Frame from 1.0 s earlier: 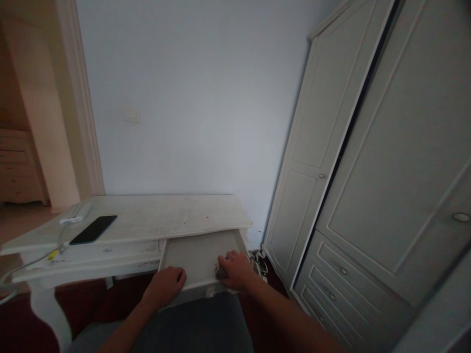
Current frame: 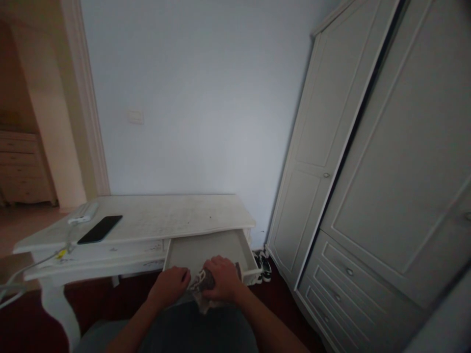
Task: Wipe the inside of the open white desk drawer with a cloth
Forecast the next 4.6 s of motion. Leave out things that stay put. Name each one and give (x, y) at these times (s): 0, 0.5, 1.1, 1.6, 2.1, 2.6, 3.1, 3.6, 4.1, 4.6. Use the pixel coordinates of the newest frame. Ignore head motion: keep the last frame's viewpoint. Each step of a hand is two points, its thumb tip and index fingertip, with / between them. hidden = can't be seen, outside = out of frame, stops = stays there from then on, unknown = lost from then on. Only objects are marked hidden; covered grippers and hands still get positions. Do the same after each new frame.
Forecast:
brown and beige patterned cloth: (207, 287) (200, 295) (233, 283) (191, 293) (234, 281) (192, 290) (233, 282) (194, 295) (232, 282) (215, 290)
left hand: (188, 273)/(185, 281) (186, 283)/(186, 282) (188, 272)/(185, 281) (184, 282)/(186, 274) (188, 272)/(185, 280) (184, 289)/(188, 278) (190, 272)/(187, 282) (187, 280)/(188, 281) (189, 273)/(186, 282) (188, 274)/(187, 278)
right hand: (200, 298)/(204, 272) (193, 305)/(194, 280) (231, 290)/(226, 272) (191, 309)/(190, 278) (229, 289)/(226, 268) (178, 307)/(189, 277) (224, 288)/(231, 267) (177, 309)/(188, 276) (222, 291)/(228, 269) (204, 300)/(211, 272)

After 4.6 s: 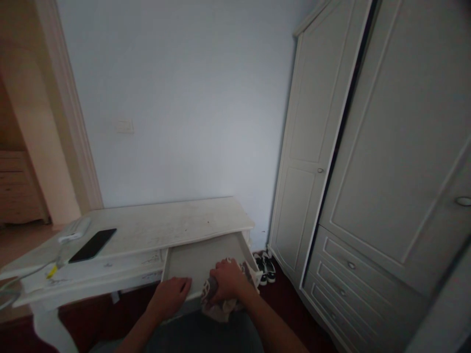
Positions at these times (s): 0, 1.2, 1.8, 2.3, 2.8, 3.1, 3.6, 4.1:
brown and beige patterned cloth: (217, 297) (219, 295) (227, 293) (222, 294) (200, 298) (232, 289) (219, 295) (199, 300)
right hand: (207, 309)/(212, 279) (209, 307)/(216, 278) (217, 303)/(223, 275) (213, 305)/(218, 277) (194, 315)/(201, 283) (226, 300)/(229, 273) (210, 307)/(215, 278) (193, 314)/(201, 283)

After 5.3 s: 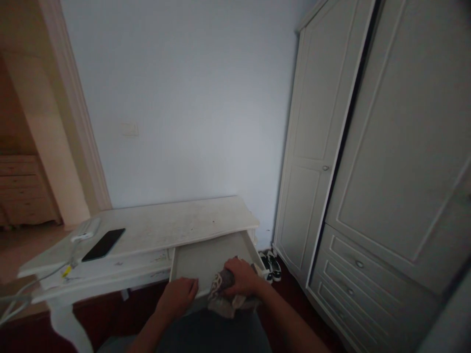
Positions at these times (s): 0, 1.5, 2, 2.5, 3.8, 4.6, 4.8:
brown and beige patterned cloth: (226, 292) (228, 293) (204, 301) (239, 289) (237, 290) (218, 297) (225, 290)
left hand: (197, 281)/(194, 292) (197, 287)/(196, 284) (188, 293)/(195, 281) (196, 284)/(195, 286) (198, 280)/(195, 293) (223, 304)/(222, 267) (220, 305)/(223, 272)
right hand: (222, 301)/(225, 275) (222, 301)/(227, 276) (195, 315)/(200, 286) (233, 293)/(237, 270) (231, 293)/(236, 273) (214, 303)/(211, 273) (230, 278)/(231, 265)

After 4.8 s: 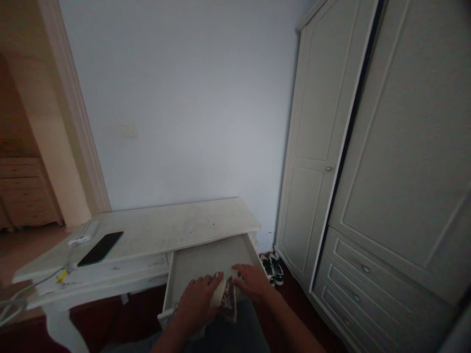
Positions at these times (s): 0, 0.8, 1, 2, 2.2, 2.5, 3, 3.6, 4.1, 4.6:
brown and beige patterned cloth: (224, 295) (179, 261) (178, 262) (177, 262) (163, 278) (167, 288) (173, 276) (218, 296) (202, 297) (177, 268)
left hand: (219, 311)/(223, 276) (175, 258)/(173, 247) (177, 257)/(173, 248) (175, 256)/(172, 249) (162, 283)/(160, 280) (169, 285)/(167, 275) (176, 270)/(172, 263) (218, 302)/(217, 289) (195, 303)/(202, 288) (179, 260)/(177, 256)
right hand: (230, 283)/(230, 269) (230, 280)/(238, 283) (231, 282)/(237, 283) (232, 281)/(239, 286) (231, 281)/(239, 287) (232, 281)/(240, 287) (232, 280)/(240, 287) (233, 281)/(240, 286) (237, 276)/(241, 285) (237, 276)/(241, 285)

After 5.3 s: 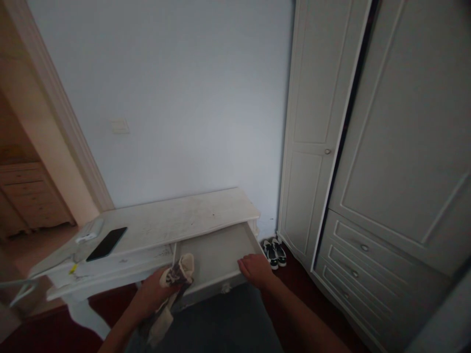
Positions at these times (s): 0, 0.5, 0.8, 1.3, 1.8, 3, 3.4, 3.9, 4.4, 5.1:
brown and beige patterned cloth: (174, 282) (245, 270) (244, 275) (217, 288) (259, 259) (250, 237) (267, 259) (248, 235) (261, 262) (233, 277)
left hand: (182, 282)/(180, 278) (236, 275)/(239, 264) (239, 279)/(241, 258) (217, 285)/(215, 270) (213, 272)/(210, 283) (213, 270)/(209, 285) (212, 271)/(208, 284) (212, 270)/(208, 284) (212, 267)/(209, 279) (207, 267)/(207, 276)
right hand: (238, 261)/(244, 268) (242, 259)/(241, 258) (245, 239)/(239, 231) (211, 287)/(215, 266) (256, 251)/(262, 244) (246, 229)/(251, 220) (260, 253)/(261, 242) (248, 227)/(250, 220) (255, 257)/(255, 251) (238, 278)/(237, 264)

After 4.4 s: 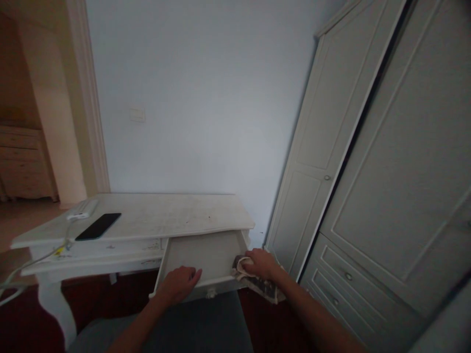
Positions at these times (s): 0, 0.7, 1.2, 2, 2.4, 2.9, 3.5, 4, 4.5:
brown and beige patterned cloth: (250, 273) (221, 283) (212, 285) (237, 276) (188, 295) (241, 275) (195, 291) (225, 278) (210, 282)
left hand: (201, 269)/(195, 281) (196, 268)/(193, 278) (191, 269)/(192, 272) (195, 260)/(193, 278) (195, 263)/(195, 263) (200, 264)/(195, 279) (194, 274)/(196, 262) (196, 261)/(197, 272) unknown
right hand: (245, 267)/(246, 261) (225, 285)/(226, 271) (211, 290)/(215, 272) (232, 272)/(236, 264) (182, 291)/(187, 272) (240, 269)/(243, 264) (194, 290)/(202, 276) (224, 278)/(229, 269) (213, 286)/(219, 273)

